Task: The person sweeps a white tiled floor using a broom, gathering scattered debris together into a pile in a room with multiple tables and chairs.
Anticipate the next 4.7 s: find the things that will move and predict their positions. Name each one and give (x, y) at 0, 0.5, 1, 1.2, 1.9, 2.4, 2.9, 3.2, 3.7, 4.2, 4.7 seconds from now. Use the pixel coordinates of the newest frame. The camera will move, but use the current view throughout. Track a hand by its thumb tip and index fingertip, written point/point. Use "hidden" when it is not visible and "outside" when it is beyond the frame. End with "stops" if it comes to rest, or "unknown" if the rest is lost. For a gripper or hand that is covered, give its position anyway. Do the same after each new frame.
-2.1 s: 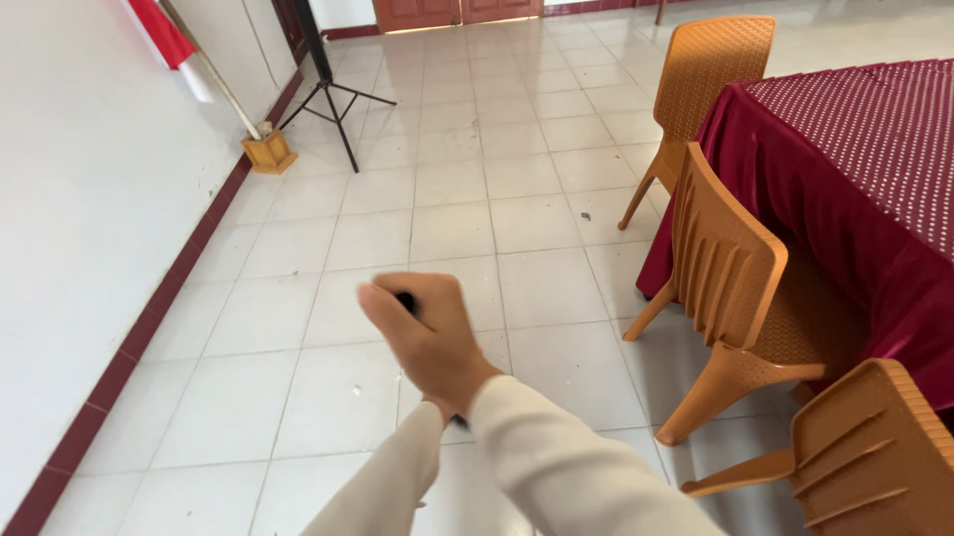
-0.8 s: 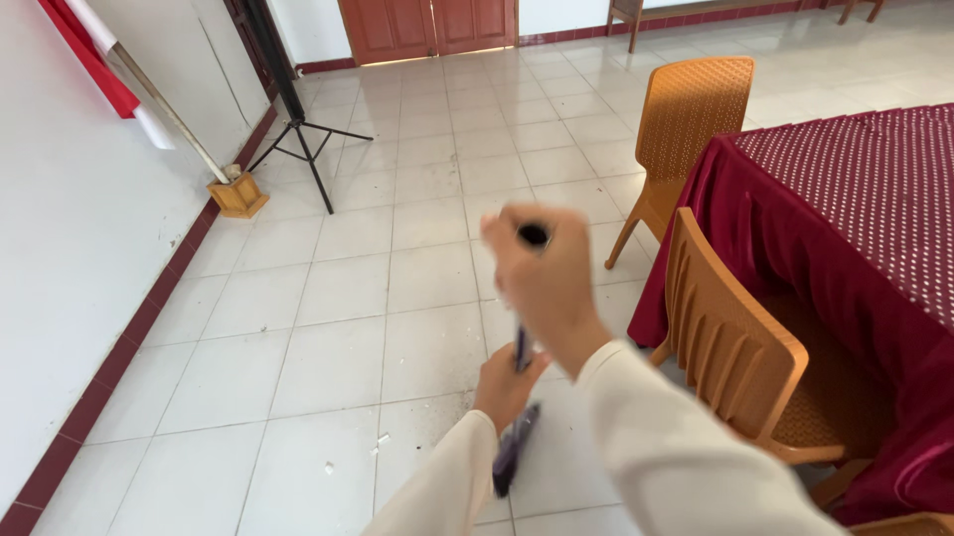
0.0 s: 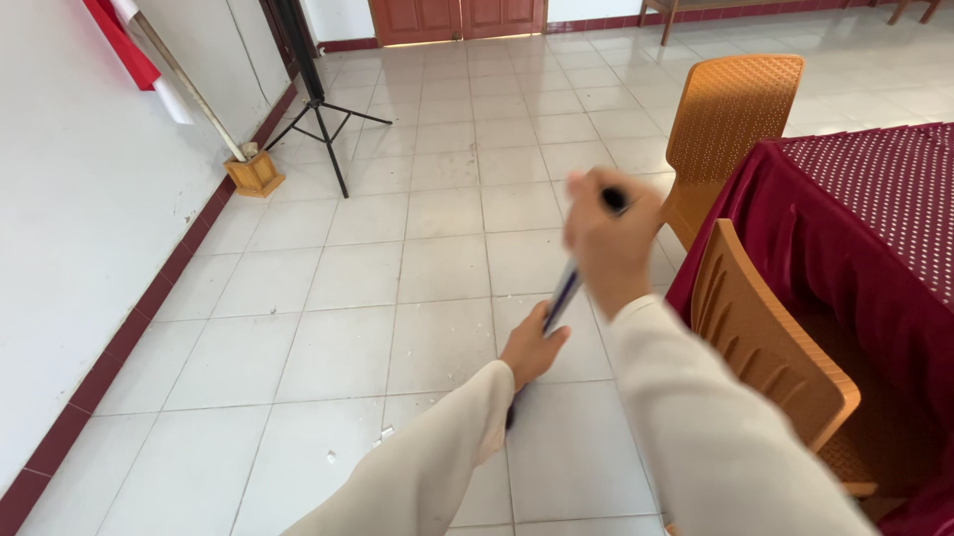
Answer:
broom with blue-silver handle and purple head: (552, 319) (650, 311) (557, 232) (538, 260) (466, 316) (431, 343) (386, 349) (366, 249) (348, 345) (431, 196) (435, 206)
left hand: (570, 329)/(560, 309) (599, 342)/(590, 326) (546, 342)/(522, 320) (555, 327)/(508, 293) (485, 313)/(483, 324) (443, 363)/(435, 396) (401, 369)/(400, 394) (406, 290)/(403, 308) (364, 374)/(356, 391) (444, 229)/(434, 245) (452, 225)/(448, 237)
right hand: (575, 166)/(571, 196) (600, 126)/(611, 152) (644, 49)/(644, 74) (619, 12)/(626, 43) (420, 227)/(448, 243) (453, 111)/(463, 131) (348, 199)/(371, 227) (296, 156)/(329, 189) (348, 195)/(360, 222) (404, 49)/(426, 85) (397, 90)/(417, 116)

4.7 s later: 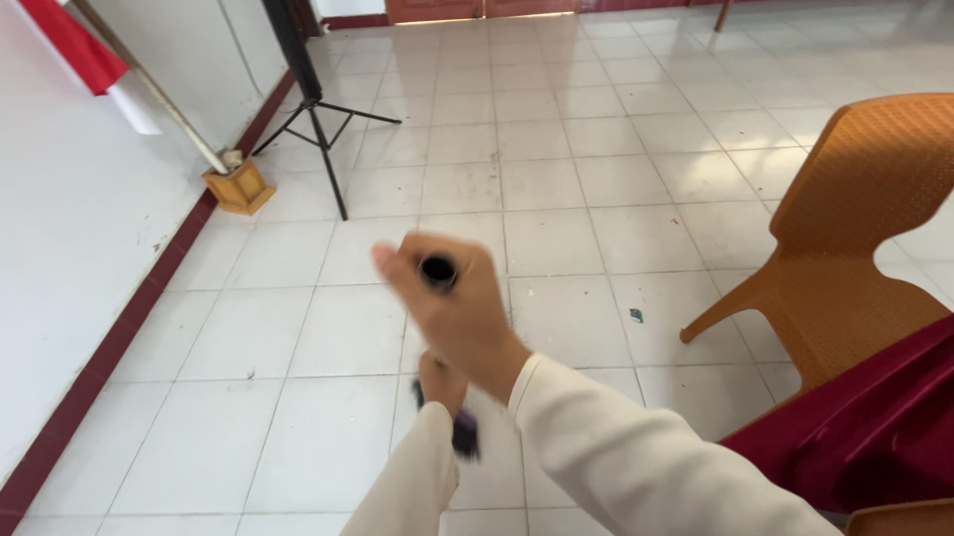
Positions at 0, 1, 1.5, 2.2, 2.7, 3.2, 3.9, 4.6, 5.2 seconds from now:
broom with blue-silver handle and purple head: (443, 365) (461, 302) (480, 359) (596, 343) (595, 274) (605, 290) (688, 342) (732, 236) (676, 238)
left hand: (466, 342)/(458, 355) (481, 298)/(470, 293) (506, 331)/(493, 330) (624, 367)/(603, 386) (610, 295)/(593, 304) (618, 324)/(603, 322) (705, 386)/(686, 389) (742, 278)/(704, 287) (685, 273)/(670, 277)
right hand: (377, 247)/(415, 296) (418, 165)/(447, 215) (428, 167)/(452, 213) (572, 131)/(605, 174) (675, 102)/(671, 146) (630, 132)/(641, 170) (702, 135)/(709, 168) (838, 14)/(840, 49) (704, 95)/(716, 132)

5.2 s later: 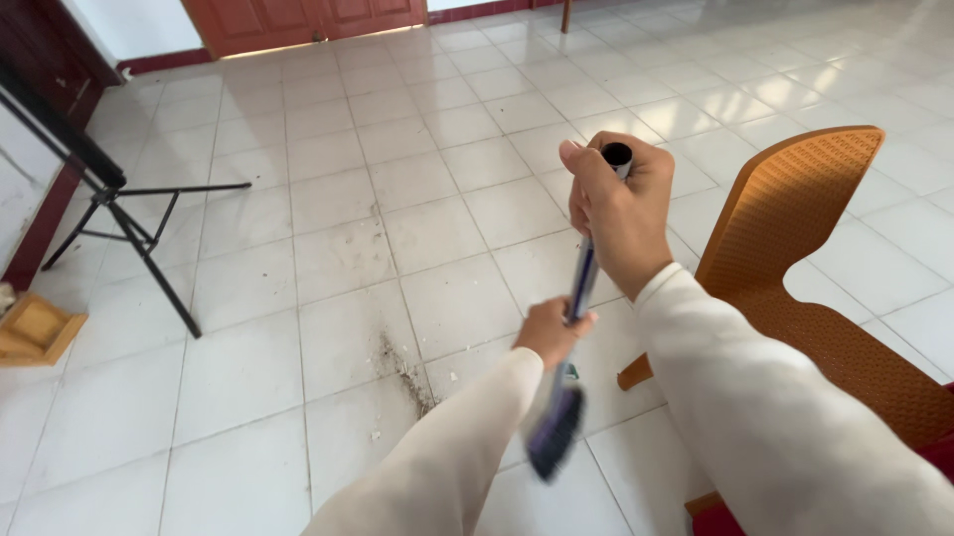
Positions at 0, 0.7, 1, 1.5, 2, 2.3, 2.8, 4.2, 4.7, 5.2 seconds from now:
broom with blue-silver handle and purple head: (577, 305) (563, 285) (498, 279) (486, 300) (378, 251) (359, 242) (308, 297) (516, 122) (615, 122) (730, 143)
left hand: (593, 319)/(578, 321) (587, 301)/(576, 308) (516, 296)/(506, 301) (522, 310)/(503, 341) (409, 262)/(396, 289) (390, 254)/(387, 281) (329, 307)/(333, 338) (541, 154)/(523, 179) (631, 158)/(609, 180) (738, 184)/(708, 201)
right hand: (568, 155)/(596, 203) (505, 108)/(526, 148) (494, 161)/(506, 205) (426, 89)/(444, 134) (291, 52)/(324, 111) (214, 13)/(263, 87) (139, 82)/(204, 148) outside outside outside

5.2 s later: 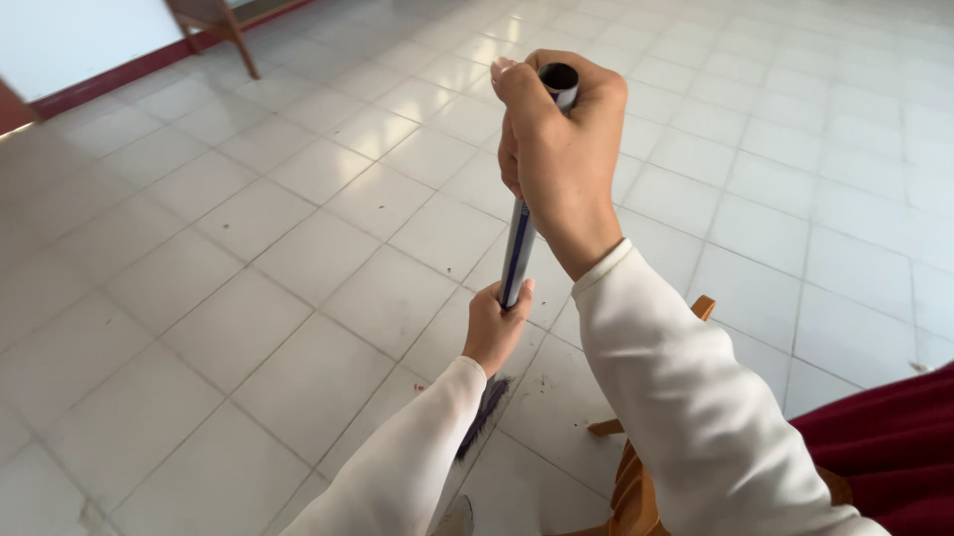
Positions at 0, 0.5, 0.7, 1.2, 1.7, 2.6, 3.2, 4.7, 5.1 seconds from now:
broom with blue-silver handle and purple head: (510, 292) (606, 271) (624, 253) (689, 222) (745, 227) (769, 240) (623, 222) (728, 130) (818, 178)
left hand: (532, 283)/(509, 318) (615, 274)/(587, 302) (634, 263)/(607, 289) (687, 248)/(660, 269) (736, 261)/(712, 279) (784, 281)/(743, 292) (658, 275)/(623, 282) (745, 205)/(715, 203) (834, 260)/(800, 257)
right hand: (506, 63)/(529, 130) (663, 66)/(679, 133) (695, 53)/(707, 117) (786, 44)/(788, 103) (881, 62)/(877, 120) (922, 66)/(912, 123) (711, 60)/(691, 107) outside/(804, 13) outside/(947, 63)

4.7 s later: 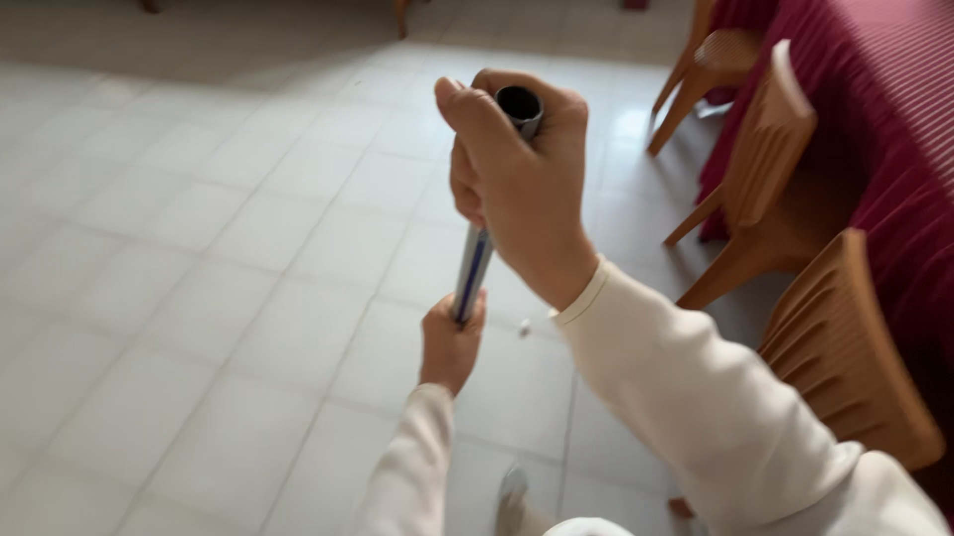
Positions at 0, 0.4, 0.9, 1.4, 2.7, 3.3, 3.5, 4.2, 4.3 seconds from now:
broom with blue-silver handle and purple head: (465, 305) (528, 214) (490, 96) (466, 30) outside outside outside outside outside
left hand: (483, 293)/(471, 327) (539, 221)/(523, 248) (512, 127)/(496, 152) (501, 68)/(485, 89) outside outside outside outside outside
right hand: (449, 90)/(492, 162) outside/(601, 55) outside outside outside outside outside outside outside

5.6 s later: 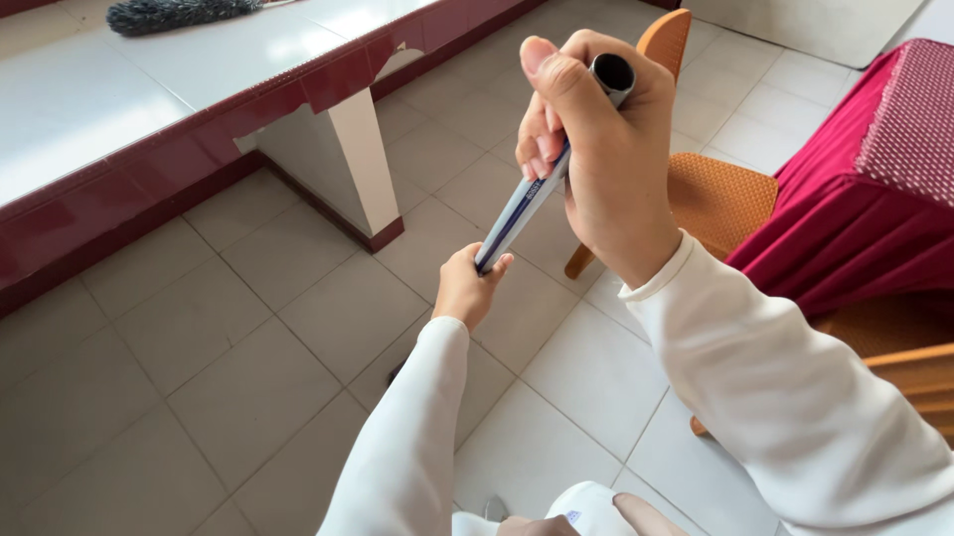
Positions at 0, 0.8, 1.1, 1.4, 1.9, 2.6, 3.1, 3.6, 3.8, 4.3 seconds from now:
broom with blue-silver handle and purple head: (487, 259) (440, 50) (474, 22) (501, 11) (514, 4) (566, 7) (553, 64) (588, 65) (572, 92) (562, 79)
left hand: (512, 255)/(498, 265) (488, 93)/(481, 102) (516, 65)/(509, 72) (535, 55)/(527, 61) (539, 55)/(529, 55) (589, 59)/(590, 70) (573, 141)/(573, 137) (608, 143)/(612, 140) (587, 155)/(593, 144) (588, 160)/(585, 163)
right hand: (540, 56)/(571, 121) outside outside outside outside outside outside outside outside/(557, 18) outside

